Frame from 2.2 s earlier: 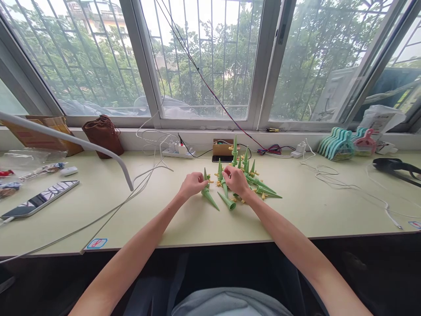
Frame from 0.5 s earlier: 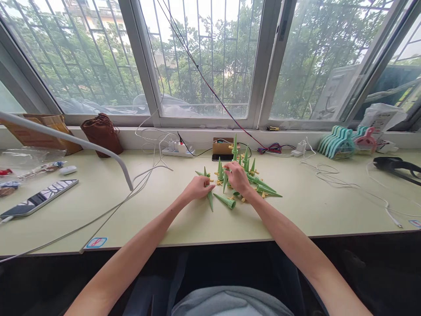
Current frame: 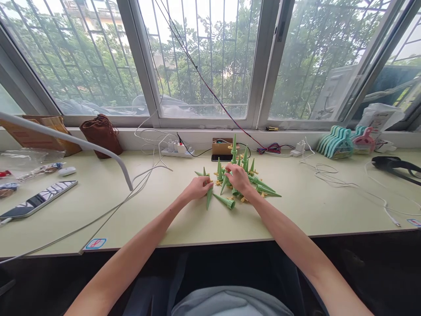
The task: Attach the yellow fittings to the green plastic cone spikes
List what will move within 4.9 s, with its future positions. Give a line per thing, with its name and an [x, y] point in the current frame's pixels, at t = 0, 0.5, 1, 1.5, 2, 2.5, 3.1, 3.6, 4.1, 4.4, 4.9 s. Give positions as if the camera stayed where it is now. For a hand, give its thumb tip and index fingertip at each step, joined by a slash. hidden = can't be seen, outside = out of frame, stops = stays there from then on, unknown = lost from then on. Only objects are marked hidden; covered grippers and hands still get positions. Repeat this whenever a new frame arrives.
green plastic cone spike: [209, 197] [210, 195] [209, 193] [211, 193] [211, 192] [212, 192] [214, 189] [215, 186] stops
left hand: [214, 184]/[209, 189] [216, 182]/[209, 187] [216, 179]/[209, 186] [217, 180]/[209, 187] [216, 179]/[210, 185] [216, 176]/[212, 184] [216, 177]/[216, 184] [214, 177]/[216, 183] stops
right hand: [227, 173]/[225, 171] [222, 176]/[220, 173] [217, 184]/[216, 180] [219, 186]/[217, 185] [218, 185]/[215, 184] [218, 176]/[215, 178] stops

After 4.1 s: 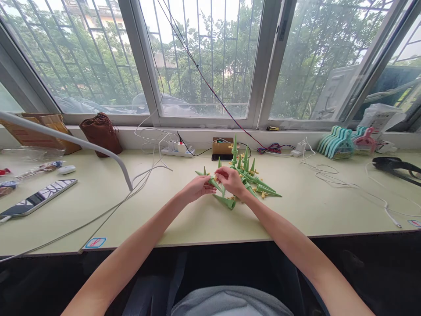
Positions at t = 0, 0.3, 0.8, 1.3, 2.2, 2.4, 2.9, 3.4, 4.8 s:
left hand: [212, 177]/[215, 181] [211, 177]/[214, 180] [214, 175]/[216, 180] [218, 174]/[215, 181] [220, 176]/[214, 183] [219, 175]/[214, 181] [216, 172]/[213, 179] [216, 174]/[214, 180] [221, 181]/[219, 181]
right hand: [217, 174]/[216, 176] [216, 174]/[215, 176] [217, 174]/[217, 177] [218, 173]/[221, 178] [218, 172]/[228, 181] [218, 171]/[227, 181] [216, 174]/[220, 181] [216, 173]/[224, 182] [217, 170]/[228, 183]

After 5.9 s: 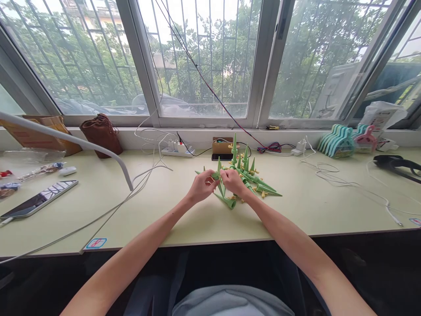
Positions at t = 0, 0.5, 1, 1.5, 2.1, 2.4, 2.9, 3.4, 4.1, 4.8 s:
green plastic cone spike: [218, 183] [218, 174] [216, 176] [217, 178] [217, 174] stops
left hand: [222, 182]/[218, 181] [209, 165]/[213, 181] [215, 171]/[218, 187] [218, 175]/[214, 182] [220, 179]/[217, 181] [221, 178]/[217, 179] [216, 170]/[213, 177] [217, 171]/[218, 186] [222, 180]/[216, 180] [220, 178]/[217, 171]

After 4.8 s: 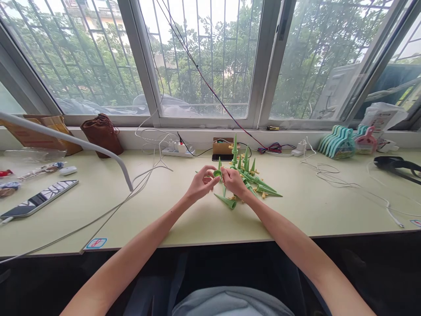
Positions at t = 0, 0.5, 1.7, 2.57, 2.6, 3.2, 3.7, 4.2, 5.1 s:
left hand: [221, 178]/[217, 172] [216, 170]/[216, 187] [220, 180]/[221, 180] [217, 171]/[217, 177] [218, 172]/[218, 178] [219, 176]/[218, 175] [219, 180]/[219, 173] [221, 177]/[216, 170] [219, 177]/[217, 185]

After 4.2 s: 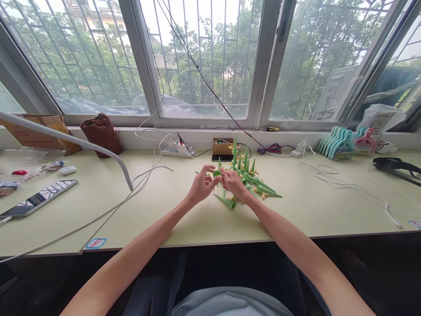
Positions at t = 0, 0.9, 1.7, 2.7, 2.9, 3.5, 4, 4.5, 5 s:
left hand: [221, 178]/[216, 170] [219, 177]/[217, 185] [222, 182]/[221, 180] [219, 173]/[217, 185] [218, 175]/[217, 183] [223, 183]/[215, 178] [221, 183]/[218, 179] [213, 170]/[214, 179] [218, 175]/[218, 183]

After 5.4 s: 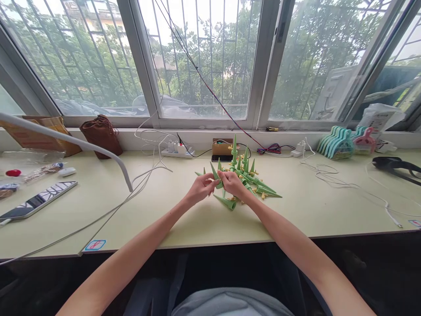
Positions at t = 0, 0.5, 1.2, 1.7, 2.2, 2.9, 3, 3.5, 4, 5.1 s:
left hand: [220, 181]/[216, 185] [220, 183]/[220, 185] [221, 183]/[217, 188] [220, 182]/[218, 184] [221, 182]/[218, 185] [216, 173]/[214, 184] [216, 172]/[214, 184] [215, 173]/[214, 186] [216, 174]/[215, 187] [218, 175]/[216, 185]
right hand: [217, 171]/[225, 183] [218, 172]/[228, 184] [217, 173]/[228, 183] [217, 172]/[227, 183] [217, 172]/[227, 183] [211, 179]/[223, 186] [211, 180]/[222, 187] [210, 184]/[219, 190] [211, 186]/[219, 190] [208, 187]/[218, 191]

